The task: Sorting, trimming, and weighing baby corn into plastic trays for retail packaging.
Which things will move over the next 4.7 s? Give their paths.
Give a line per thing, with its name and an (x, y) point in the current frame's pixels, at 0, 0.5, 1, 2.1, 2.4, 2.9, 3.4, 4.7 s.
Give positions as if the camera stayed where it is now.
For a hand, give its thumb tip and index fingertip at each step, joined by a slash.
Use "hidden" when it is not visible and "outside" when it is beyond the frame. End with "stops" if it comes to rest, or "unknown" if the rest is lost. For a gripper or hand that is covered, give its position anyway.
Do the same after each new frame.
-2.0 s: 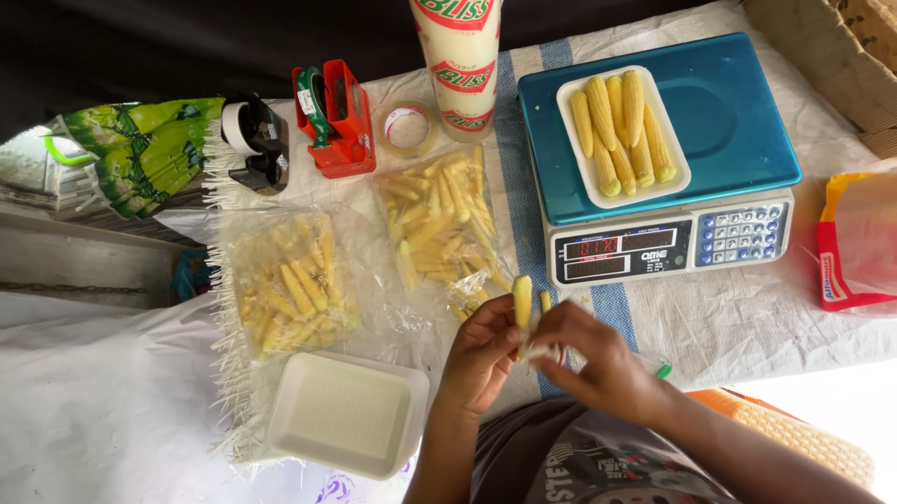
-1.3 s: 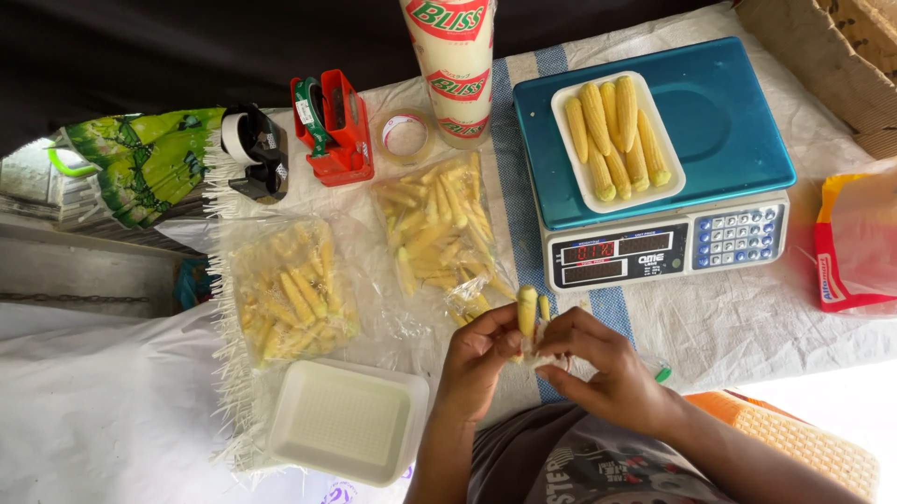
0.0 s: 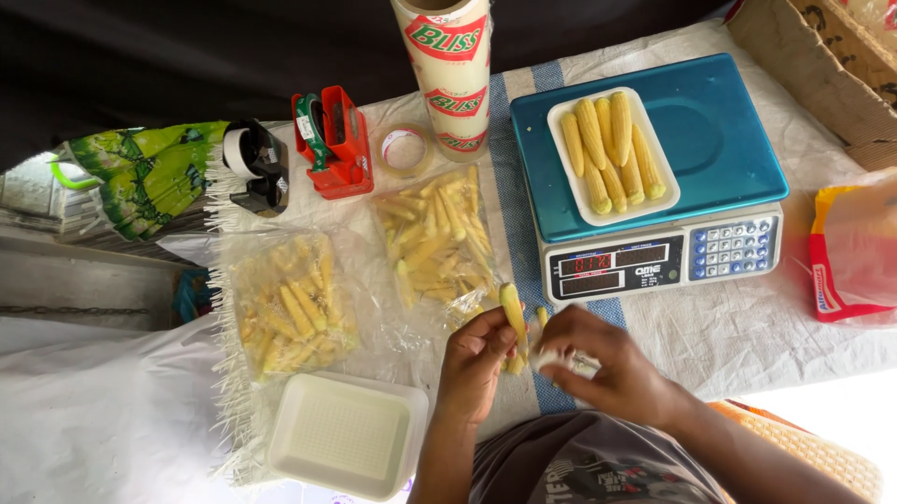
slender baby corn cob: (513, 312) (502, 313) (526, 327) (549, 398) (549, 398) (549, 409) (545, 410) (543, 369)
crumpled white tissue: (563, 363) (533, 391) (540, 401) stops
clear and green utility knife: (621, 382) (621, 382) (613, 361) (643, 464) (642, 461) (664, 452) (683, 458) (714, 455)
left hand: (513, 331)/(521, 306) (495, 321)/(512, 298) (522, 348)/(530, 308) (560, 402)/(550, 364) (561, 407)/(548, 365) (557, 407)/(554, 372) (557, 403)/(559, 379) (556, 383)/(549, 349)
right hand: (538, 371)/(533, 357) (532, 395)/(524, 386) (595, 364)/(577, 342) (599, 431)/(574, 350) (602, 424)/(570, 354) (631, 428)/(579, 353) (630, 414)/(575, 356) (630, 422)/(582, 342)

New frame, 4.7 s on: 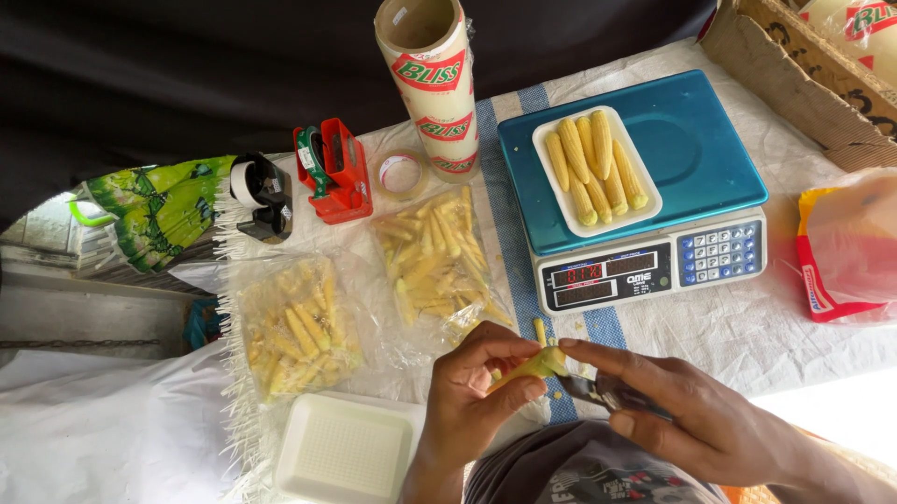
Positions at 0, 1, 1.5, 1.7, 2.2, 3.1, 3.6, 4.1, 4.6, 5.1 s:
slender baby corn cob: (530, 371) (543, 351) (551, 364) (552, 350) (547, 366) (565, 377) (556, 350) (561, 307) (577, 218) (571, 217)
clear and green utility knife: (614, 398) (632, 371) (620, 372) (622, 370) (622, 394) (622, 362) (623, 397) (602, 375) stops
left hand: (543, 384)/(536, 351) (534, 352)/(551, 336) (544, 350)/(565, 350) (551, 359)/(554, 341) (534, 351)/(550, 344) (553, 366)/(562, 352) (541, 350)/(570, 333) (560, 317)/(554, 290) (574, 230)/(587, 225) (562, 223)/(581, 216)
right hand: (613, 417)/(566, 344) (634, 377)/(587, 332) (610, 378)/(563, 322) (621, 379)/(575, 333) (615, 412)/(582, 321) (605, 376)/(586, 325) (564, 373)/(577, 393) (571, 376)/(559, 339) (572, 362)/(573, 337) (585, 361)/(580, 341)

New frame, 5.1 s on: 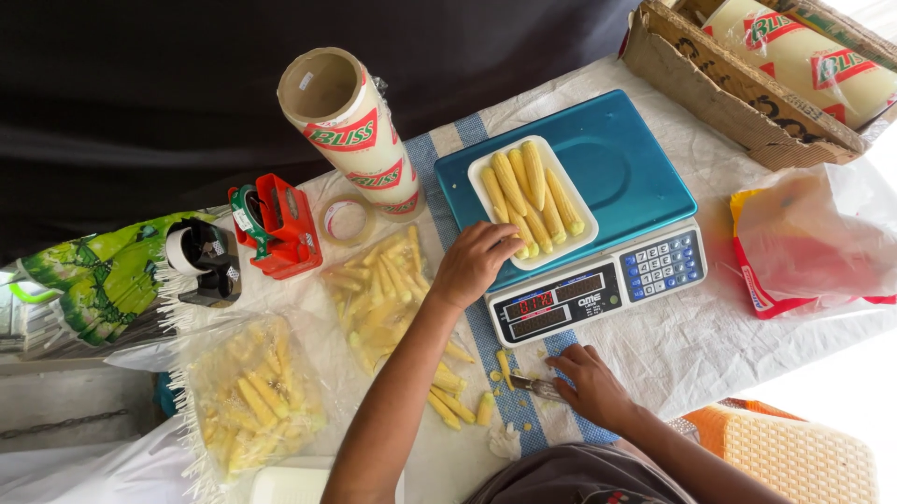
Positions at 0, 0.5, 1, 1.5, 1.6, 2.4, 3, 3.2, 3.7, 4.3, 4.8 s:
clear and green utility knife: (566, 393) (566, 393) (566, 393) (566, 393) (566, 385) (561, 413) (559, 402) (568, 384) (560, 388) stops
large thick baby corn cob: hidden hidden hidden hidden (443, 395) (477, 412) (498, 426) (501, 420) (482, 393) (480, 390) (489, 401)
left hand: (508, 250)/(524, 242) (479, 252)/(475, 249) (509, 259)/(510, 267) (441, 369)/(440, 388) (448, 386)/(441, 403) (489, 414)/(471, 391) (482, 426)/(486, 381) (481, 412)/(494, 379) (468, 399)/(466, 364) (471, 400)/(467, 372) (464, 399)/(476, 358)
right hand: (553, 380)/(546, 360) (554, 377)/(545, 356) (552, 378)/(545, 356) (552, 382)/(543, 359) (552, 386)/(542, 359) (550, 367)/(519, 365) (562, 395)/(534, 351) (534, 385)/(522, 345) (529, 407)/(531, 407) (509, 428)/(508, 413) (529, 420)/(536, 427)

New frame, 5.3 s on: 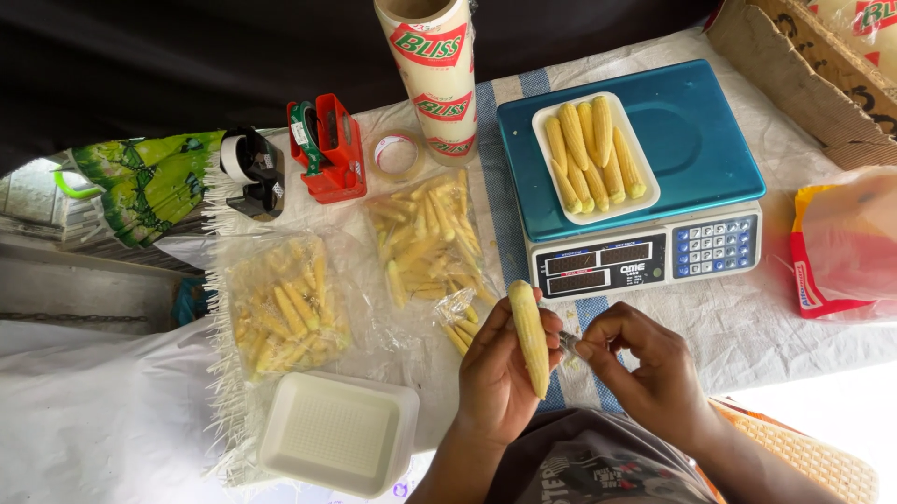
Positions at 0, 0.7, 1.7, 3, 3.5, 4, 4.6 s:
slender baby corn cob: (565, 189) (565, 189) (565, 189) (565, 189) (566, 188) (542, 191) (531, 178)
large thick baby corn cob: (530, 336) (531, 331) (577, 356) (610, 346) (637, 317) (623, 269) (587, 215)
left hand: (517, 316)/(537, 295) (518, 312)/(535, 295) (552, 339)/(562, 316) (600, 357)/(602, 338) (578, 210)/(552, 204) (546, 191)/(536, 184) (550, 190)/(542, 174)
right hand: (580, 346)/(586, 351) (559, 371)/(559, 372) (599, 354)/(571, 334) (644, 351)/(637, 348) (644, 331)/(631, 308) (623, 292)/(621, 260) (590, 239)/(593, 213)

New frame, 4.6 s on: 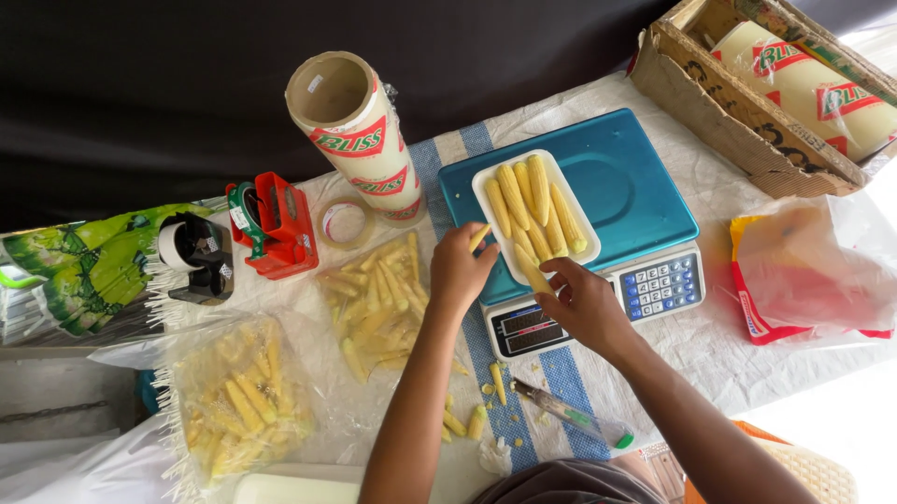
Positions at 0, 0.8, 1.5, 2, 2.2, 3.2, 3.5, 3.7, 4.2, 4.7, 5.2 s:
slender baby corn cob: (478, 238) (497, 212) (515, 265) (470, 234) (463, 235) (530, 186) (510, 165) (532, 175) (562, 256) (551, 245) (550, 246)
large thick baby corn cob: (534, 274) (525, 264) (550, 274) (509, 204) (498, 209) (504, 187) hidden hidden hidden hidden hidden
left hand: (497, 250)/(488, 233) (513, 233)/(502, 189) (544, 295)/(538, 264) (510, 232)/(502, 228) (504, 235)/(493, 232) (552, 196)/(521, 193) (523, 165)/(519, 175) (536, 156)/(548, 161) (539, 234)/(538, 171) stops
right hand: (539, 299)/(539, 271) (524, 283)/(527, 262) (560, 280)/(547, 257) (528, 195)/(549, 185) (526, 196)/(547, 180) (561, 182)/(557, 178) (564, 183)/(555, 175) (540, 199)/(535, 178) (570, 276)/(576, 264) (548, 258)/(557, 248) (554, 261)/(557, 250)

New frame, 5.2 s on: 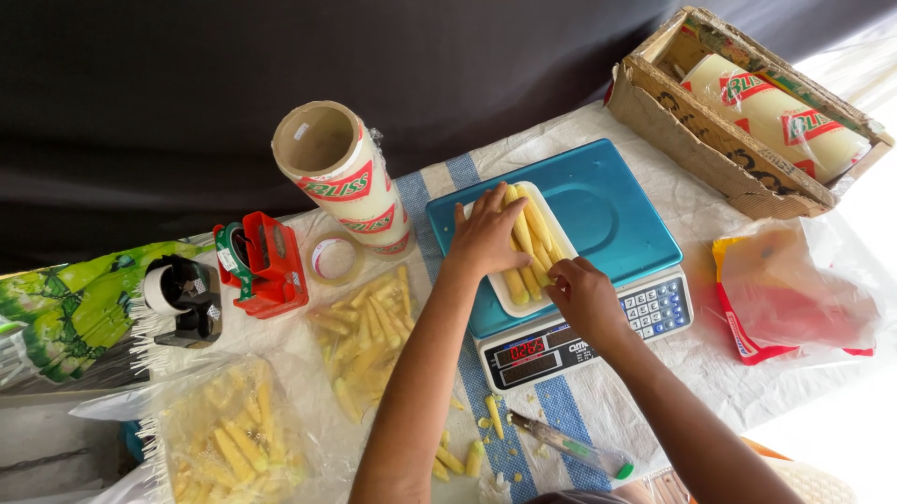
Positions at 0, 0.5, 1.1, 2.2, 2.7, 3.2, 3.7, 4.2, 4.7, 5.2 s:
small baby corn cob: hidden hidden hidden hidden (456, 438) (497, 409) (504, 440) (522, 462) (530, 473) (537, 461)
pale tapered baby corn cob: hidden (440, 456) (440, 456) (440, 456) (447, 451) (453, 447) (472, 451) (493, 473) (499, 486) (504, 469)
left hand: (532, 262)/(528, 199) (487, 229)/(470, 214) (388, 472)/(377, 484) (416, 423)/(410, 425) (451, 467)/(446, 445) (451, 455)/(454, 441) (463, 458)/(457, 441) outside (451, 502)/(454, 487) outside/(476, 498)
right hand: (548, 289)/(549, 277) (585, 297)/(610, 330) (539, 460)/(538, 463) (514, 448)/(508, 434) (460, 443)/(450, 428) (493, 408)/(484, 401) (485, 458)/(478, 450) (507, 492)/(495, 483) outside/(509, 493) (521, 489)/(502, 471)

